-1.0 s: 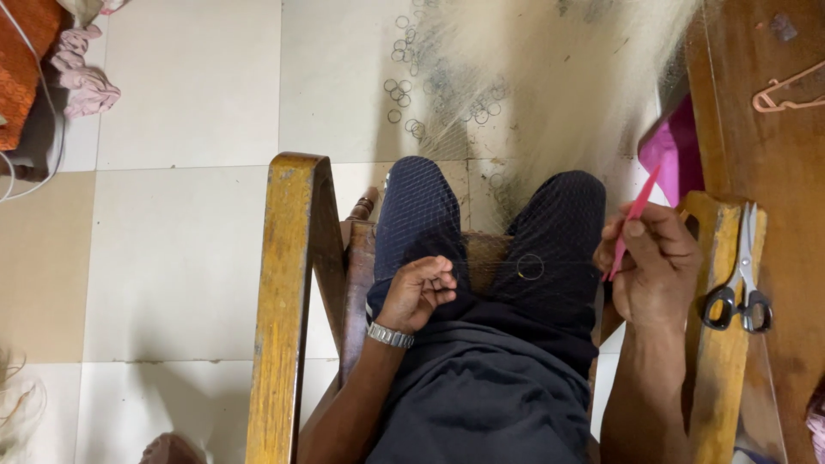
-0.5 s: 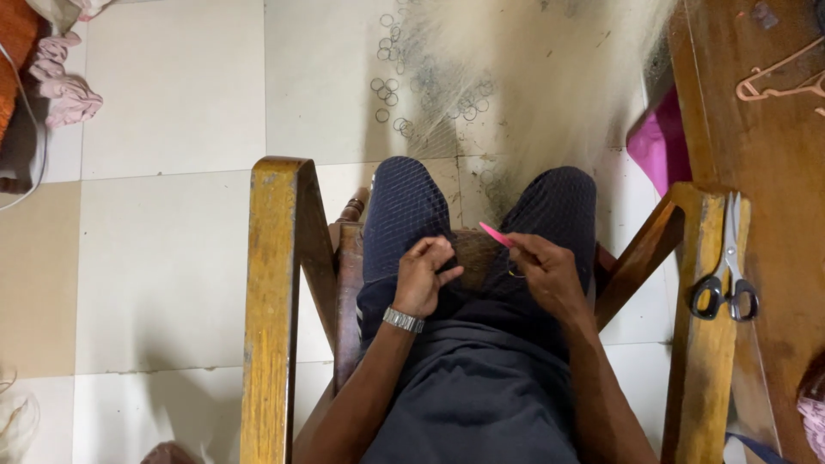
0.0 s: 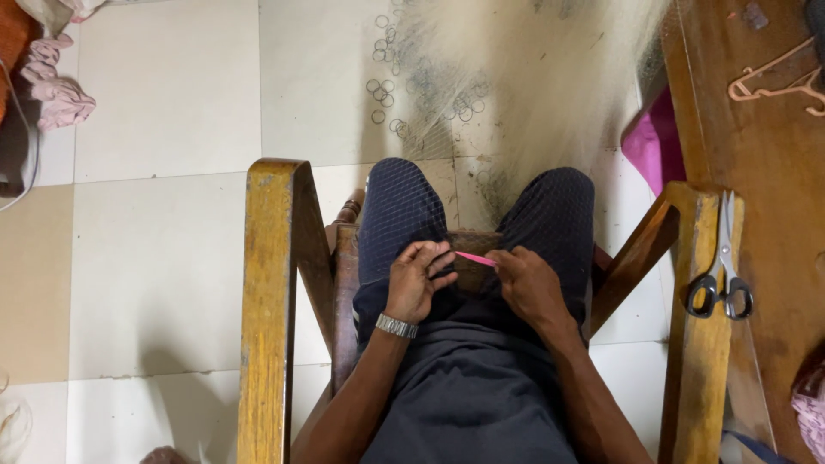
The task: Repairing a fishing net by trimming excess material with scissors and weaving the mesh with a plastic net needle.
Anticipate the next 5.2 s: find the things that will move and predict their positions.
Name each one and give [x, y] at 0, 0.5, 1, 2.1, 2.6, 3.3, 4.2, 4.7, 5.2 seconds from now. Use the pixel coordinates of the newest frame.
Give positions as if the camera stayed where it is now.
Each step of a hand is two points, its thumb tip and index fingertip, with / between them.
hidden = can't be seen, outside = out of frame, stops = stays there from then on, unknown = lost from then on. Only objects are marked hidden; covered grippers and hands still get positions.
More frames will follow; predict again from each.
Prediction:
pink plastic net needle: [485, 260] [484, 260] [469, 255] [384, 216] [326, 226] [317, 221] [268, 184] [238, 257] [484, 260]
translucent fishing net with metal rings: [513, 116] [512, 116] [514, 116] [500, 118] [498, 117] [490, 117] [492, 117] [497, 118] [485, 125]
left hand: [436, 245]/[437, 247] [434, 245]/[437, 248] [439, 255]/[439, 260] [438, 267]/[442, 269] [442, 276]/[443, 271] [432, 269]/[436, 266] [448, 272]/[451, 267] [448, 274]/[449, 278] [449, 275]/[450, 277]
right hand: [496, 267]/[489, 260] [495, 267]/[487, 259] [480, 260]/[470, 247] [389, 222]/[384, 219] [340, 236]/[329, 232] [333, 228]/[323, 224] [290, 198]/[280, 193] [273, 252]/[253, 255] [495, 269]/[494, 264]

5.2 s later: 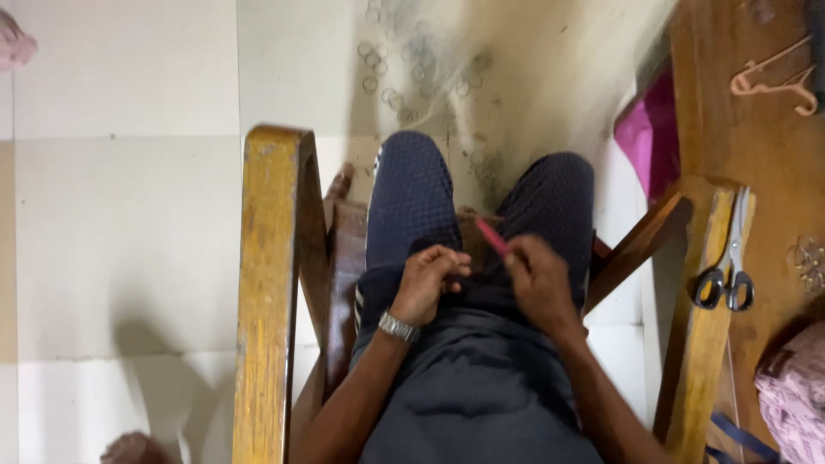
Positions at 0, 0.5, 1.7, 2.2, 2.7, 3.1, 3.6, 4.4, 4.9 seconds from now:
pink plastic net needle: [498, 241] [476, 276] [463, 258] [465, 252] [493, 195] [470, 227] [480, 241] [367, 308] [246, 402]
right hand: [509, 251]/[508, 245] [486, 291]/[482, 285] [458, 268]/[463, 259] [464, 225]/[466, 222] [488, 193]/[484, 186] [484, 227]/[469, 219] [493, 238]/[481, 239] [387, 310]/[371, 308] [277, 397]/[259, 383]

